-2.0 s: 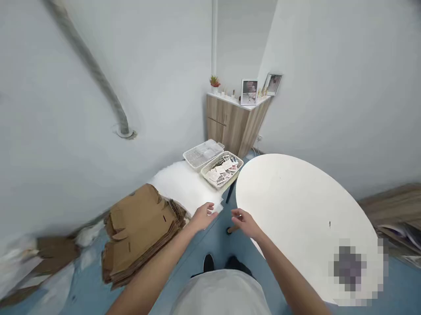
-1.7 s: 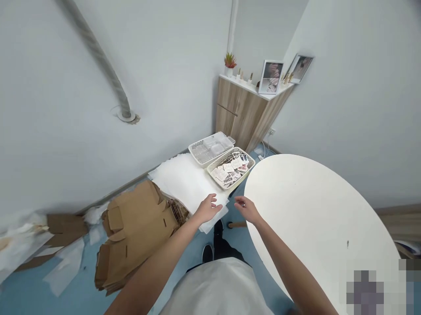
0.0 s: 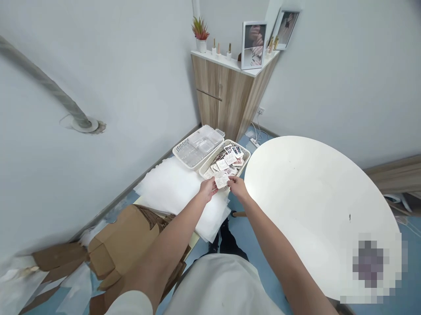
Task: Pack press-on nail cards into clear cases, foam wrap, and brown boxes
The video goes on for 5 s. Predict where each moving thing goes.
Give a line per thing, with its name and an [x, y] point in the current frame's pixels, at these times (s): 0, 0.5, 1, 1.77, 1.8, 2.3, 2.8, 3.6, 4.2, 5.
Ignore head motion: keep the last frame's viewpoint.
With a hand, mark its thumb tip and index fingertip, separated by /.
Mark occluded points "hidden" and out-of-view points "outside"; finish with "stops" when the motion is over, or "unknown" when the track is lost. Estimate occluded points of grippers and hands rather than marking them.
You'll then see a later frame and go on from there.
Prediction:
pink press-on nail card: [222, 179] [223, 177] [226, 180] [273, 235] [277, 237] [326, 261] [348, 260] [332, 244] [288, 227] [259, 199]
left hand: [217, 178]/[217, 179] [213, 171]/[212, 169] [223, 184]/[222, 183] [265, 230]/[262, 229] [269, 232]/[266, 231] [317, 254]/[311, 254] [344, 261]/[336, 261] [327, 245]/[314, 233] [281, 233]/[281, 214] [252, 203]/[254, 191]

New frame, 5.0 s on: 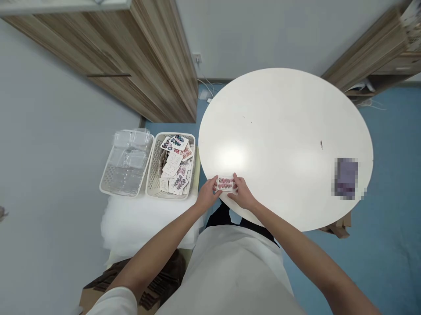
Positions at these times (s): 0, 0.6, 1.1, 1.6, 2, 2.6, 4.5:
pink press-on nail card: [226, 184] [220, 178] [219, 174] [218, 167] stops
left hand: [221, 191]/[219, 176] [217, 185]/[214, 172] [216, 190]/[216, 178] [217, 186]/[215, 173] [217, 184]/[214, 171] [204, 187]/[207, 178] [133, 168]/[129, 161]
right hand: [228, 194]/[233, 172] [227, 192]/[225, 175] [223, 189]/[221, 181] [221, 181]/[219, 174] [222, 179]/[219, 173] [211, 181]/[206, 175] [143, 161]/[138, 155]

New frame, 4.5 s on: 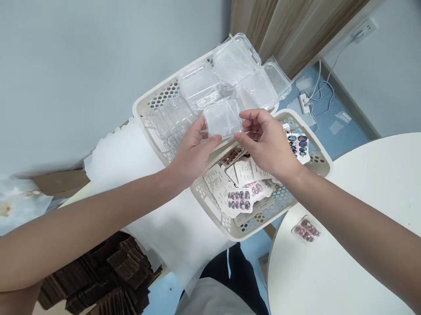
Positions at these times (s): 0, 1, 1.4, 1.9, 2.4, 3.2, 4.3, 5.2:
clear hinged plastic case: [222, 119] outside outside outside outside outside outside outside
left hand: [216, 134]/[219, 115] outside outside outside outside/[334, 302] outside/[328, 298] outside/[329, 303] outside/[331, 306]
right hand: [236, 135]/[238, 118] outside outside outside outside outside outside outside

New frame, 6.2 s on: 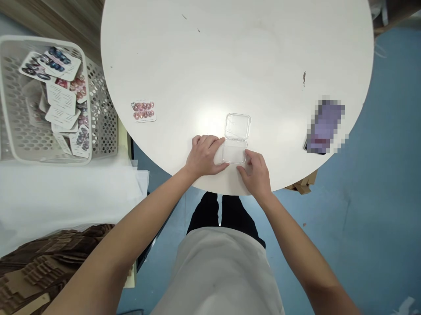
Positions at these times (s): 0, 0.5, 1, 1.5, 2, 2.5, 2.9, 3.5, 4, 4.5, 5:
pink press-on nail card: [143, 111] [143, 111] [143, 111] [144, 112] [149, 114] [151, 114] [185, 130] [234, 148] stops
clear hinged plastic case: [236, 141] [233, 134] stops
left hand: [227, 163]/[226, 141] [226, 160]/[221, 136] [226, 162]/[221, 136] [145, 123]/[134, 105] [140, 119]/[130, 96] [145, 123]/[131, 96] [177, 140]/[172, 111] [230, 157]/[232, 134] [226, 157]/[230, 132] [227, 157]/[229, 130] [225, 148]/[222, 131]
right hand: [241, 167]/[245, 151] [241, 159]/[242, 147] [243, 161]/[245, 149] [167, 132]/[164, 121] [153, 118]/[148, 97] [157, 120]/[149, 98] [193, 139]/[189, 111] [243, 156]/[245, 136] [241, 154]/[242, 136] [241, 155]/[242, 137] [241, 155]/[247, 131]

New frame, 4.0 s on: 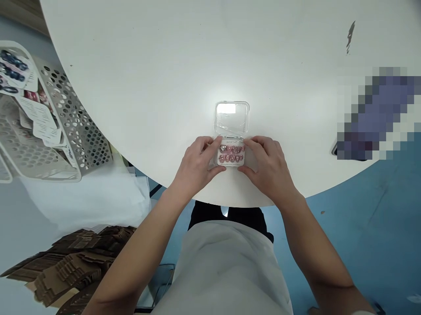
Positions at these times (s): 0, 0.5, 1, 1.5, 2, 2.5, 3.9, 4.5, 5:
pink press-on nail card: [231, 153] [229, 152] [230, 152] [227, 160] [235, 185] [249, 215] [145, 159] [110, 120] [105, 113]
clear hinged plastic case: [232, 137] [230, 136] [230, 136] [228, 146] [237, 172] [254, 207] [142, 157] [109, 119] [105, 112]
left hand: [224, 167]/[225, 137] [224, 166]/[224, 135] [220, 159]/[216, 136] [217, 157]/[217, 146] [220, 184]/[224, 165] [233, 220]/[230, 186] [125, 178]/[134, 148] [110, 137]/[104, 118] [113, 137]/[95, 113]
right hand: [241, 164]/[242, 141] [241, 164]/[242, 142] [241, 166]/[249, 136] [238, 172]/[243, 149] [256, 185]/[256, 170] [319, 210]/[281, 180] [155, 181]/[151, 147] [121, 132]/[112, 110] [117, 128]/[111, 106]

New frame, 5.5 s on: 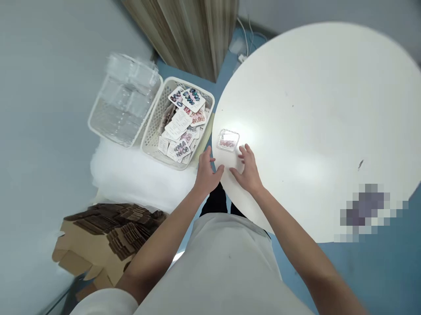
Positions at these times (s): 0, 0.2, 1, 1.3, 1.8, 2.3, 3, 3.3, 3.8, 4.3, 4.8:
white foam wrap sheet: [141, 177] [141, 177] [141, 177] [141, 177] [141, 177] [141, 177] [135, 177] [135, 178] [131, 188] [123, 202] [220, 196]
left hand: [223, 166]/[211, 146] [225, 182]/[214, 162] [185, 271]/[179, 247] [174, 260]/[169, 238] [153, 213]/[148, 191] [161, 176]/[164, 176] [151, 181]/[154, 182] [143, 187]/[148, 187] [133, 197]/[137, 193] [137, 210]/[137, 199] [208, 191]/[205, 179]
right hand: [231, 169]/[240, 147] [237, 187]/[241, 165] [219, 230]/[208, 215] [206, 226]/[195, 214] [178, 203]/[173, 188] [170, 194]/[166, 174] [155, 187]/[153, 171] [144, 182]/[148, 170] [148, 179]/[139, 180] [144, 208]/[116, 196] [253, 219]/[247, 201]

